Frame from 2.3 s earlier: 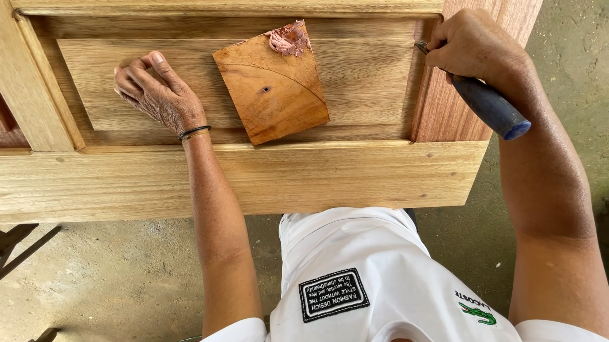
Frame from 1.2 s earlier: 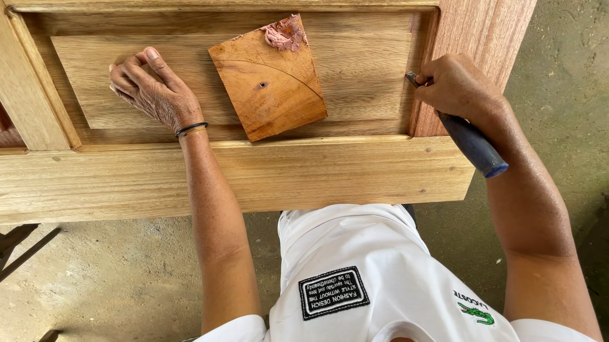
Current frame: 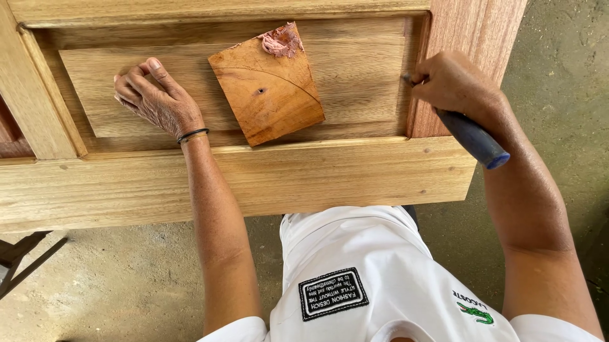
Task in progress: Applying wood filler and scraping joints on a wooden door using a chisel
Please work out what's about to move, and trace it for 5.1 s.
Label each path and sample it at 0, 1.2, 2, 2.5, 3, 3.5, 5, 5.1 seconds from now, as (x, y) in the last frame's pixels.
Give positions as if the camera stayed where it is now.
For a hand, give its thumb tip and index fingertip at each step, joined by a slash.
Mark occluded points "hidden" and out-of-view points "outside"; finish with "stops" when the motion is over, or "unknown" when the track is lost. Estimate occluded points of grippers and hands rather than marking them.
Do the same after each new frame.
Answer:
chisel with dark blue handle: (455, 121) (348, 113) (434, 126) (461, 131) (454, 133) (462, 164) (485, 122) (497, 122)
square wooden board with pink filler: (267, 85) (272, 86) (323, 123) (338, 136) (312, 111) (326, 103) (364, 134) (364, 134)
left hand: (150, 62)/(149, 67) (256, 98)/(227, 95) (283, 81)/(286, 103) (304, 87)/(304, 111) (263, 73)/(266, 97) (278, 79)/(269, 91) (359, 153)/(349, 161) (359, 155)/(355, 163)
right hand: (419, 90)/(415, 86) (337, 79)/(327, 76) (403, 112)/(401, 99) (421, 122)/(413, 114) (439, 126)/(440, 116) (457, 129)/(452, 114) (457, 115)/(438, 88) (481, 120)/(455, 97)

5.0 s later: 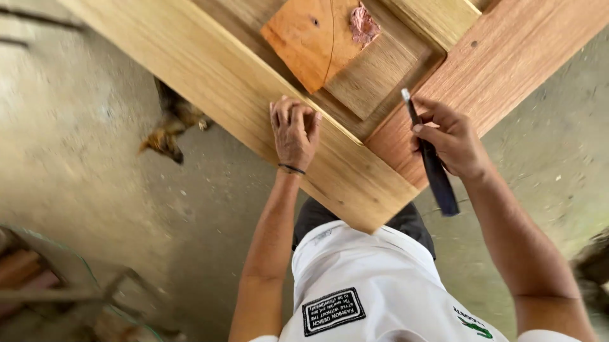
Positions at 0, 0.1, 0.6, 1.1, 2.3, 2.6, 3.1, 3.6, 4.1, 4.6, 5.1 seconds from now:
chisel with dark blue handle: (427, 152) (434, 153) (440, 157) (441, 131) (445, 124) (445, 125) (444, 126) (448, 128) (446, 124) (450, 123) (449, 121)
left hand: (321, 112)/(308, 113) (319, 114)/(310, 117) (420, 117)/(419, 121) (414, 101)/(418, 108) (412, 95)/(415, 100) (414, 95)/(418, 102) (409, 96)/(413, 104) (417, 97)/(423, 106) (412, 94)/(416, 102) stops
right hand: (412, 129)/(414, 98) (424, 140)/(420, 109) (431, 149)/(422, 128) (430, 124)/(417, 106) (431, 124)/(415, 104) (431, 123)/(415, 104) (429, 123)/(413, 105) (434, 126)/(418, 108) (432, 121)/(417, 103) stops

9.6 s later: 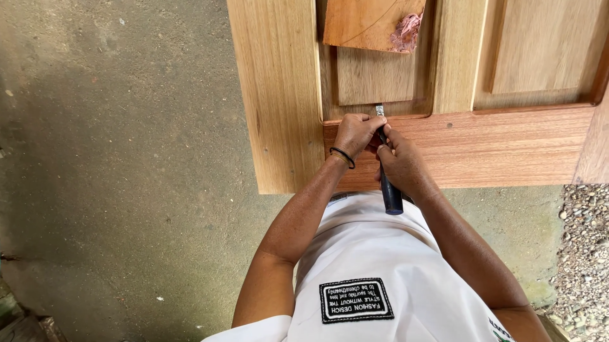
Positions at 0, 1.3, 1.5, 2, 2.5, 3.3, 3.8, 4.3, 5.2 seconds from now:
chisel with dark blue handle: (385, 160) (407, 159) (407, 159) (408, 159) (411, 158) (415, 158) (419, 160) (419, 157) (425, 156)
left hand: (386, 119)/(383, 128) (409, 117)/(402, 131) (408, 117)/(401, 131) (408, 117)/(401, 132) (410, 115)/(403, 130) (415, 114)/(407, 131) (420, 117)/(412, 133) (419, 115)/(411, 130) (425, 114)/(417, 131)
right hand: (382, 146)/(384, 128) (404, 146)/(403, 126) (403, 145)/(401, 124) (404, 146)/(404, 125) (406, 142)/(405, 124) (410, 143)/(408, 126) (416, 145)/(414, 129) (416, 142)/(414, 126) (421, 142)/(420, 124)

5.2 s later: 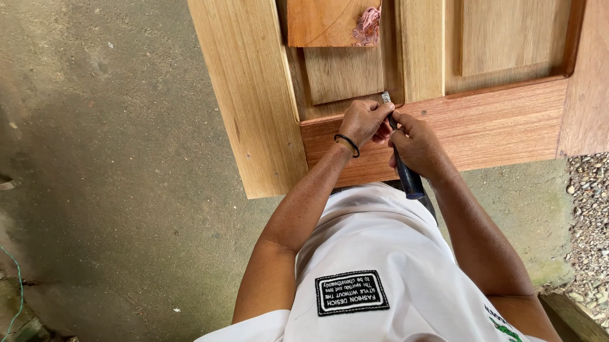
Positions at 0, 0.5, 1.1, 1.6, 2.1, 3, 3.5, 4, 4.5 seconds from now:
chisel with dark blue handle: (400, 146) (402, 146) (405, 145) (407, 145) (431, 135) (436, 19) (442, 2) (418, 11) (411, 8)
left hand: (395, 105)/(389, 122) (396, 103)/(392, 121) (400, 103)/(395, 121) (404, 104)/(397, 120) (386, 105)/(383, 124) (286, 144)/(252, 138) (290, 150)/(264, 161) (290, 152)/(270, 163) (290, 153)/(270, 163)
right hand: (393, 133)/(392, 115) (393, 132)/(391, 114) (399, 131)/(396, 115) (401, 132)/(399, 115) (424, 126)/(422, 101) (396, 67)/(414, 67) (404, 65)/(418, 44) (390, 73)/(381, 73) (391, 62)/(414, 47)

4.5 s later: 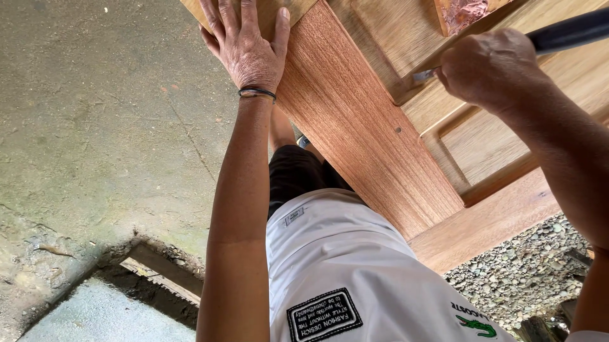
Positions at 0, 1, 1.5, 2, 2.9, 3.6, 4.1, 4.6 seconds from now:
chisel with dark blue handle: (516, 49) (507, 50) (504, 44) (440, 106) (413, 101) (430, 114) stops
left hand: (284, 13)/outside (284, 13)/outside (282, 12)/outside (282, 11)/outside (284, 17)/(256, 10) (284, 19)/(257, 16) stops
right hand: (447, 68)/(468, 81) (438, 72)/(467, 86) (426, 70)/(452, 75) (413, 91)/(401, 68) (386, 85)/(384, 59) (405, 89)/(396, 93) stops

